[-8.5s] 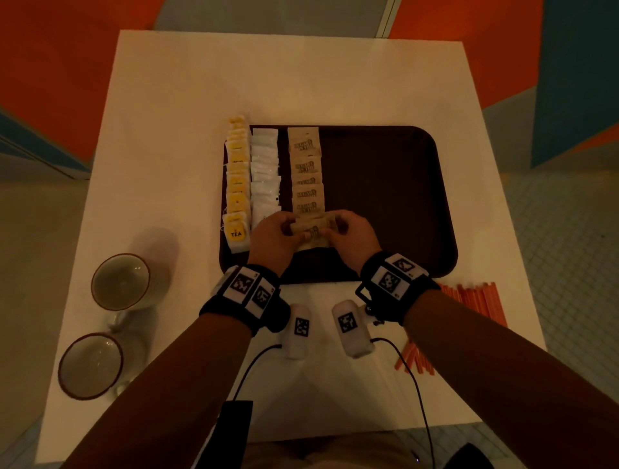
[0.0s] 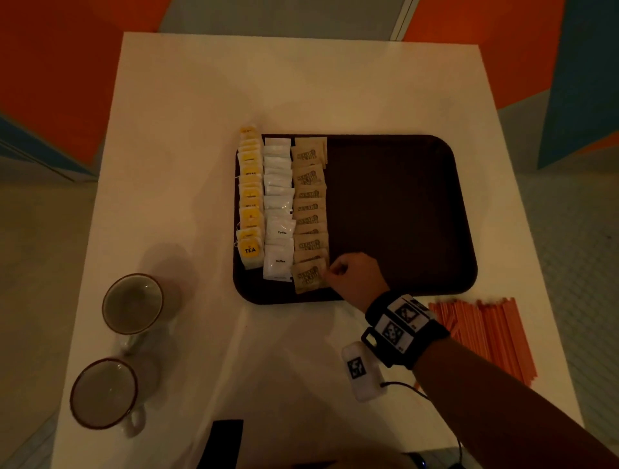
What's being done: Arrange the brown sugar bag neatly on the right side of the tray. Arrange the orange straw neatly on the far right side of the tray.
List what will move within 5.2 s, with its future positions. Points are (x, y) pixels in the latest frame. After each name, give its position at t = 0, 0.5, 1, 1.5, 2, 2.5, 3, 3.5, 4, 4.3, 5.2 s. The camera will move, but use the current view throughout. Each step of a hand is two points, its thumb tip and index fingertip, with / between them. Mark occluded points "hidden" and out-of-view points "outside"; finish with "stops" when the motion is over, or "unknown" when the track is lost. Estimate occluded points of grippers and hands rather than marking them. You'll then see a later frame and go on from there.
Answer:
bunch of orange straws: (486, 334) (486, 334) (469, 348) (433, 345) (420, 345) (426, 344) (414, 347) (419, 353) (408, 359) (483, 312) (405, 332)
right hand: (322, 269)/(330, 276) (345, 270)/(351, 277) (471, 333)/(511, 309) (406, 354)/(452, 316) (408, 343)/(411, 323) (425, 354)/(418, 332) (407, 356)/(398, 331) (409, 363)/(408, 343) (404, 367)/(392, 341) (422, 311)/(430, 291) (350, 329)/(353, 295)

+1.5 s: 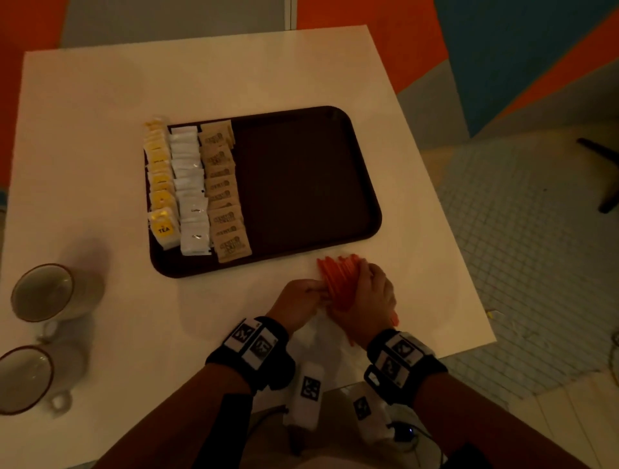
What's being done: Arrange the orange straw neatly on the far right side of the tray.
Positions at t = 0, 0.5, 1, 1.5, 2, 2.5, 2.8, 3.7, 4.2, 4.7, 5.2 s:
bunch of orange straws: (346, 286) (334, 288) (337, 285) (325, 289) (332, 295) (323, 302) (319, 218) (284, 261) (270, 279) (249, 256) (225, 236)
left hand: (320, 298)/(338, 288) (270, 301)/(292, 299) (262, 305)/(285, 300) (262, 291)/(281, 281) (261, 307)/(282, 291) (262, 307)/(279, 296) (255, 255)/(289, 259) (321, 250)/(318, 233) (297, 283)/(290, 248) (278, 254)/(247, 209) (264, 222)/(246, 210)
right hand: (325, 300)/(364, 260) (326, 290)/(329, 273) (339, 295)/(333, 278) (322, 299)/(313, 280) (326, 306)/(326, 290) (322, 311)/(311, 291) (287, 236)/(285, 214) (250, 276)/(254, 248) (265, 279)/(257, 277) (238, 292)/(235, 259) (294, 236)/(265, 250)

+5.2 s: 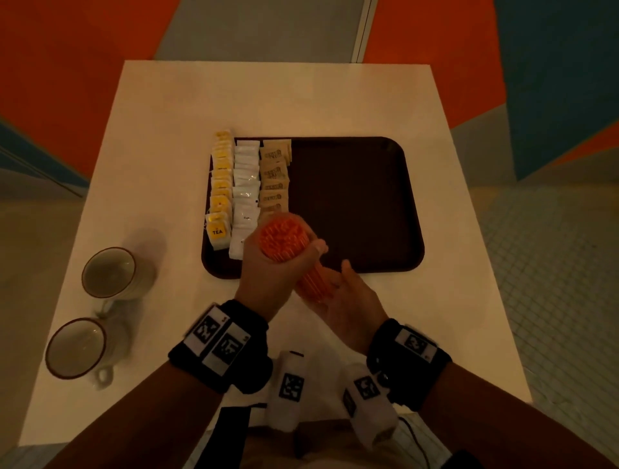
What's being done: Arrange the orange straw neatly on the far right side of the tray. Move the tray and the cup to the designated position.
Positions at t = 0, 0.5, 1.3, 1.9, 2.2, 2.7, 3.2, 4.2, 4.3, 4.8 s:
bunch of orange straws: (293, 253) (320, 260) (341, 204) (345, 209) (345, 208) (342, 208) (337, 206) (340, 204) (341, 204) (342, 109)
left hand: (326, 244)/(312, 231) (345, 235)/(333, 230) (335, 181)/(343, 183) (323, 186)/(326, 185) (325, 181)/(330, 176) (330, 179)/(331, 174) (333, 191)/(327, 165) (339, 228)/(332, 182) (336, 229)/(335, 185) (252, 282)/(258, 269)
right hand: (341, 259)/(309, 267) (304, 287)/(302, 269) (332, 190)/(335, 192) (367, 190)/(370, 178) (367, 187)/(368, 173) (366, 186)/(366, 181) (344, 212)/(351, 176) (350, 231)/(350, 190) (350, 230)/(348, 193) (381, 259)/(376, 250)

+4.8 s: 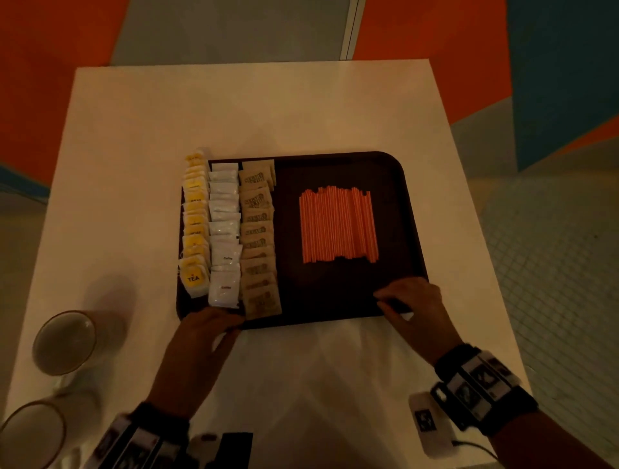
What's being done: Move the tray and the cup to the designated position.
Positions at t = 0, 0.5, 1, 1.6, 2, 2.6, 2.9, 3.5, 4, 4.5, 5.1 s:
dark brown tray: (301, 238) (303, 239) (304, 184) (303, 128) stops
white cup with dark red rim: (39, 434) (39, 434) (39, 434) (39, 434) (39, 434) (39, 434) (39, 434) (64, 395) (69, 343) (82, 182) (99, 90)
white cup with thin brown rim: (72, 341) (72, 341) (72, 341) (72, 341) (72, 341) (72, 341) (72, 341) (83, 326) (99, 298) (142, 158) (159, 91)
left hand: (235, 339)/(242, 323) (210, 344)/(215, 331) (220, 266)/(223, 258) (226, 198)/(228, 194) (225, 193)/(229, 181) outside/(6, 454) outside/(6, 458) (35, 456)/outside (50, 383)/(30, 389) (81, 213)/(54, 221) (102, 114)/(87, 119)
right hand: (381, 303)/(375, 293) (371, 317)/(365, 310) (368, 256)/(363, 252) (362, 193)/(359, 189) (359, 190)/(358, 178) (278, 359)/(276, 359) (168, 400)/(167, 392) (84, 382)/(72, 372) (110, 332)/(120, 348) (148, 191)/(144, 197) (163, 119)/(165, 125)

